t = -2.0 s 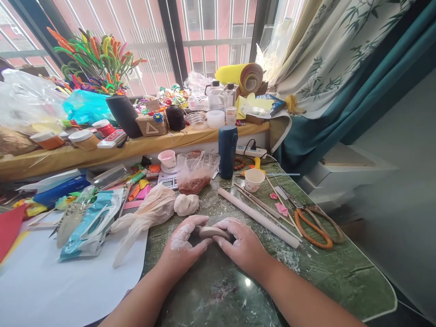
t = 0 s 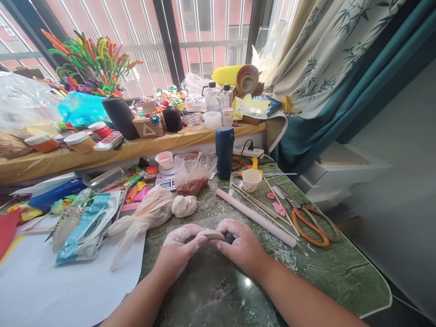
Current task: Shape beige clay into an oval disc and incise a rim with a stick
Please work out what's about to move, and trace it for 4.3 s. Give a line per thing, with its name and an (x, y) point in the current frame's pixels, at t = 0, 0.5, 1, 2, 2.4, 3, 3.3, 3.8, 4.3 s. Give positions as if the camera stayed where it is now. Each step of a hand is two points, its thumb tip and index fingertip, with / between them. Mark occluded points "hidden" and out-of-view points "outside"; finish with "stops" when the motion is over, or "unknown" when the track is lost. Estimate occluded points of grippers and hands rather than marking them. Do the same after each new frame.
beige clay disc: (211, 235) (211, 234) (210, 236) (210, 231) (208, 233) (205, 247) stops
left hand: (207, 236)/(209, 236) (205, 238)/(205, 229) (202, 237)/(203, 230) (202, 236)/(204, 229) (203, 236)/(204, 229) (205, 269)/(207, 224) (201, 274)/(206, 226) (203, 272)/(207, 228) (204, 280)/(206, 227)
right hand: (211, 243)/(220, 245) (216, 241)/(212, 237) (216, 243)/(214, 239) (219, 237)/(218, 234) (218, 239)/(214, 231) (217, 245)/(212, 228) (212, 278)/(205, 231) (210, 272)/(205, 234) (210, 268)/(208, 232)

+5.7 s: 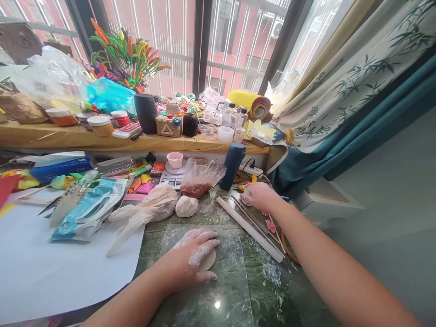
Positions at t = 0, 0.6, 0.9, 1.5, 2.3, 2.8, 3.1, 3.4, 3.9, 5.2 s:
beige clay disc: (206, 257) (205, 249) (205, 250) (205, 252) (204, 250) (205, 248) (202, 240) (197, 232) stops
left hand: (212, 284)/(221, 248) (211, 263)/(215, 237) (212, 266)/(216, 238) (204, 268)/(219, 240) (201, 250)/(213, 236) (207, 262)/(219, 239) (207, 248)/(212, 227) (202, 240)/(207, 221) (200, 241)/(206, 222) (199, 230)/(204, 221)
right hand: (242, 194)/(249, 198) (242, 201)/(249, 203) (246, 190)/(251, 198) (220, 312)/(212, 270) outside outside/(202, 295) outside/(201, 296) (209, 295)/(212, 249) (200, 318)/(193, 270) outside/(164, 304)

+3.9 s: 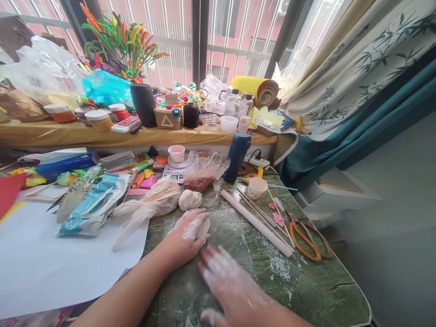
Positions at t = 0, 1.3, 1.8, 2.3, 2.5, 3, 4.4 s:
beige clay disc: (200, 227) (200, 226) (200, 228) (206, 237) (216, 259) (213, 256) (214, 255)
left hand: (205, 235)/(210, 216) (202, 224)/(207, 215) (206, 236)/(209, 215) (205, 250)/(222, 228) (215, 283)/(238, 245) (203, 285)/(215, 232) (208, 274)/(218, 237)
right hand: (206, 311)/(198, 263) (181, 325)/(169, 296) (212, 297)/(208, 252) unknown

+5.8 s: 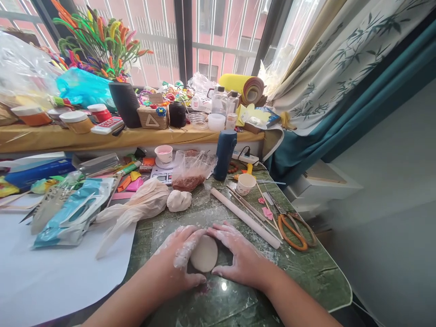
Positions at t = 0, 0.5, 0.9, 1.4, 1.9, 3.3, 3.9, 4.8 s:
left hand: (198, 275)/(209, 234) (198, 272)/(208, 234) (194, 269)/(206, 231) (192, 265)/(204, 230) (199, 273)/(207, 231) (202, 271)/(209, 234) (196, 265)/(208, 237) (209, 270)/(224, 244)
right hand: (214, 278)/(207, 232) (213, 274)/(208, 234) (217, 272)/(209, 232) (219, 269)/(210, 230) (216, 269)/(211, 233) (218, 279)/(212, 233) (216, 274)/(210, 234) (257, 214)/(256, 215)

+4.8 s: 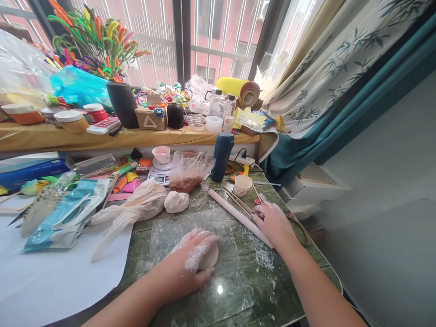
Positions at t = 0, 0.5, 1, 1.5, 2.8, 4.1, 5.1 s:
beige clay disc: (206, 254) (205, 257) (202, 258) (201, 262) (202, 254) stops
wooden sculpting stick: (246, 210) (246, 210) (246, 210) (246, 210) (243, 213) (239, 242) (235, 242)
left hand: (207, 271)/(221, 244) (203, 271)/(220, 250) (199, 277)/(217, 251) (203, 284)/(220, 255) (200, 261)/(205, 226) (201, 276)/(212, 231) (202, 276)/(212, 233)
right hand: (254, 215)/(253, 215) (268, 214)/(268, 214) (261, 222)/(259, 219) (251, 229)/(250, 222) (252, 224)/(251, 225) (229, 235)/(224, 242) (226, 235)/(221, 246)

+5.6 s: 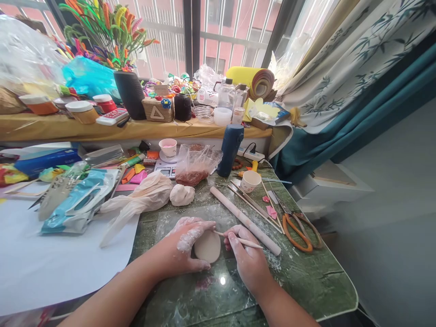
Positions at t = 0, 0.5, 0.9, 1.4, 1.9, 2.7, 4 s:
left hand: (205, 271)/(215, 227) (205, 271)/(215, 228) (207, 270)/(218, 229) (205, 271)/(216, 227) (206, 268)/(218, 227) (201, 263)/(215, 225) (204, 262)/(214, 225)

